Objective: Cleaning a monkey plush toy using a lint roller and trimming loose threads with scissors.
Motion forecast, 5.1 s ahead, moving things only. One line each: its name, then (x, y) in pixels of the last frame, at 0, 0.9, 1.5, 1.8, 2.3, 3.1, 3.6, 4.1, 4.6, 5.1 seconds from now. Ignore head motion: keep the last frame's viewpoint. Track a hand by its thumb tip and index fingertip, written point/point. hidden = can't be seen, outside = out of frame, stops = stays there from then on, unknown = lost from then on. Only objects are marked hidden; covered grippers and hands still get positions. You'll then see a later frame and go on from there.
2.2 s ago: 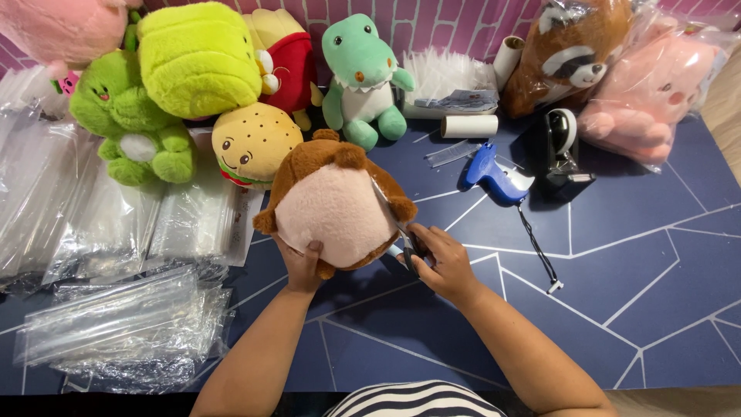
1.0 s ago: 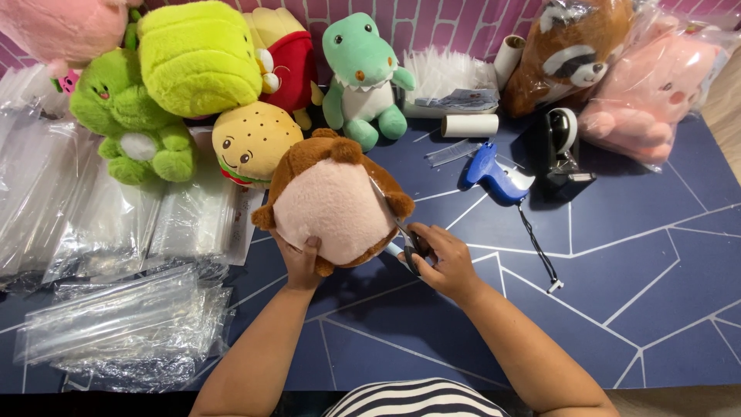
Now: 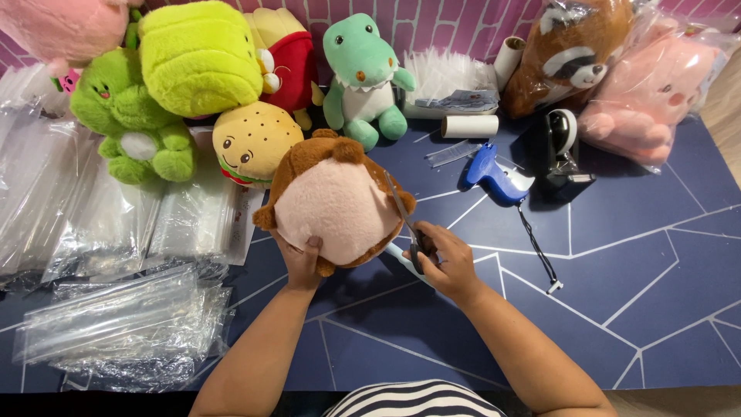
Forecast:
brown monkey plush toy: (335, 203) (336, 205) (340, 207) (338, 206) (338, 207) (320, 197) (294, 188) (322, 187) (367, 207) (367, 208)
black-handled scissors: (412, 229) (468, 155) (424, 145) (424, 155) (444, 200) (446, 218) (476, 214) stops
lint roller with light blue handle: (396, 251) (396, 251) (396, 251) (396, 251) (396, 251) (396, 251) (387, 250) (443, 201) (446, 193) (433, 197)
left hand: (315, 236)/(268, 205) (319, 238)/(272, 205) (324, 240)/(277, 204) (322, 236)/(275, 202) (328, 240)/(275, 201) (296, 222)/(254, 200) (291, 218)/(228, 206) (338, 229)/(257, 203) (361, 239)/(338, 200) (369, 256)/(364, 214)
right hand: (409, 249)/(415, 226) (414, 187)/(446, 161) (394, 161)/(423, 139) (397, 173)/(422, 146) (444, 221)/(450, 195) (467, 236)/(465, 225) (397, 255)/(405, 235) (449, 216)/(432, 214) (451, 206)/(436, 212) (443, 208)/(439, 207)

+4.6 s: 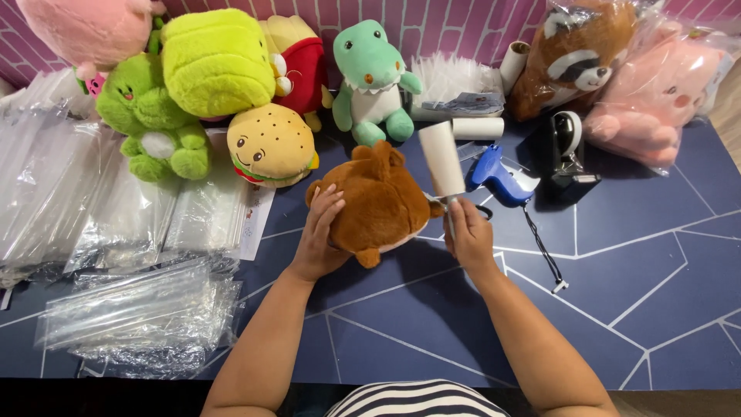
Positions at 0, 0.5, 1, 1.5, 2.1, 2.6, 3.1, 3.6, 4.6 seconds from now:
brown monkey plush toy: (372, 203) (372, 204) (382, 221) (387, 231) (394, 229) (367, 194) (371, 192) (372, 188) (398, 198)
lint roller with light blue handle: (447, 185) (434, 192) (444, 193) (450, 179) (472, 171) (435, 178) (436, 177) (427, 187) (465, 176)
left hand: (366, 234)/(344, 196) (373, 251)/(369, 209) (328, 224)/(326, 185) (344, 224)/(338, 194) (360, 260)/(342, 193) (355, 230)/(314, 173) (360, 233)/(317, 172) (344, 215)/(321, 169) (365, 227)/(361, 231)
right hand: (454, 203)/(440, 209) (447, 206)/(443, 206) (453, 209)/(441, 215) (453, 201)/(441, 200) (469, 202)/(468, 184) (440, 210)/(446, 198) (442, 208)/(448, 195) (436, 211)/(432, 204) (467, 207)/(455, 185)

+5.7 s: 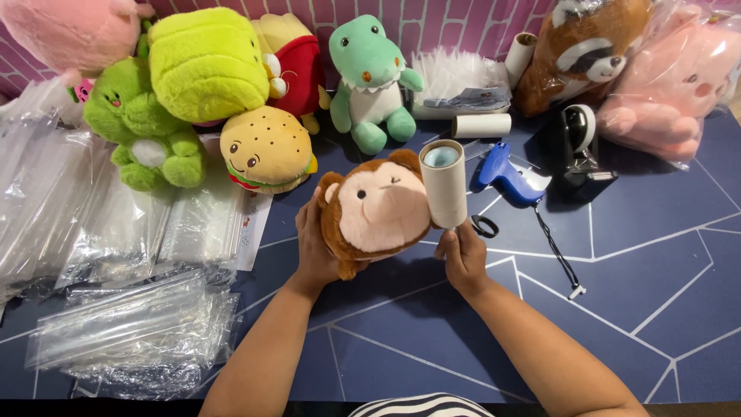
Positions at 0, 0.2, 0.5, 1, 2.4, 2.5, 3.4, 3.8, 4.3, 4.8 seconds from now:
brown monkey plush toy: (375, 208) (357, 200) (354, 195) (341, 194) (322, 195) (317, 195) (336, 212) (339, 216) (341, 208) (348, 204)
lint roller with light blue handle: (448, 212) (452, 213) (387, 248) (397, 234) (406, 195) (394, 200) (371, 249) (358, 277) stops
left hand: (374, 258)/(313, 192) (363, 233)/(292, 177) (344, 227)/(286, 179) (312, 206)/(315, 188) (310, 215)/(296, 198) (310, 214)/(297, 198) (288, 248)/(288, 236) (309, 227)/(312, 215) (318, 227)/(328, 217) (315, 231)/(326, 220)
right hand: (452, 232)/(440, 216) (456, 232)/(453, 206) (406, 254)/(399, 232) (413, 247)/(411, 229) (427, 226)/(426, 199) (422, 230)/(414, 208) (401, 249)/(390, 233) (404, 248)/(402, 226) (410, 243)/(410, 220) (415, 245)/(392, 235)

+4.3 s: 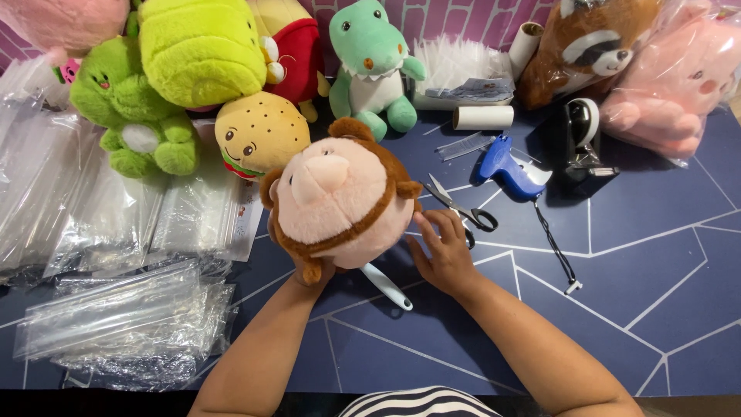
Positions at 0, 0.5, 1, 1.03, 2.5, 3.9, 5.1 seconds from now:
brown monkey plush toy: (342, 198) (347, 194) (354, 199) (354, 199) (311, 183) (329, 188) (333, 188)
black-handled scissors: (461, 211) (461, 211) (461, 211) (461, 211) (452, 207) (447, 209) (409, 228)
left hand: (317, 218)/(328, 207) (313, 222)/(325, 210) (326, 218)/(301, 191) (325, 219)/(299, 191) (276, 214)/(285, 198) (287, 203)/(296, 188) (300, 205)/(302, 188)
right hand: (410, 235)/(413, 213) (416, 238)/(393, 228) (419, 235)/(394, 225) (420, 235)/(393, 226) (461, 222)/(461, 217) (446, 232)/(461, 196) (417, 243)/(416, 220)

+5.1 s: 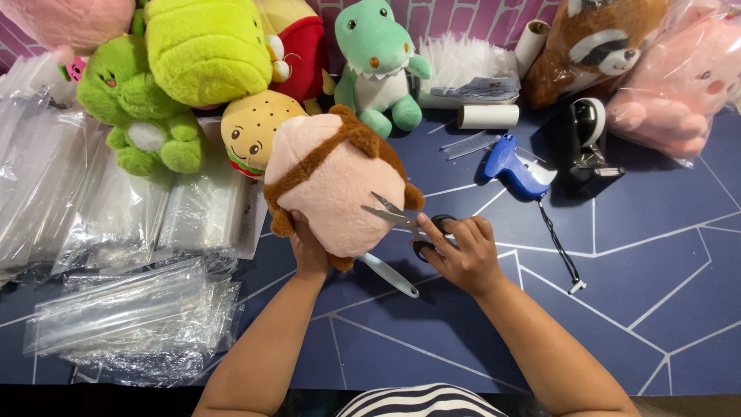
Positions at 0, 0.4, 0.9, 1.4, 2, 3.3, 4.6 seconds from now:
right hand: (421, 240)/(420, 218) (426, 234)/(421, 217) (434, 230)/(422, 217) (423, 239)/(422, 211) (420, 238)/(416, 217) (422, 232)/(416, 215) (428, 232)/(422, 214)

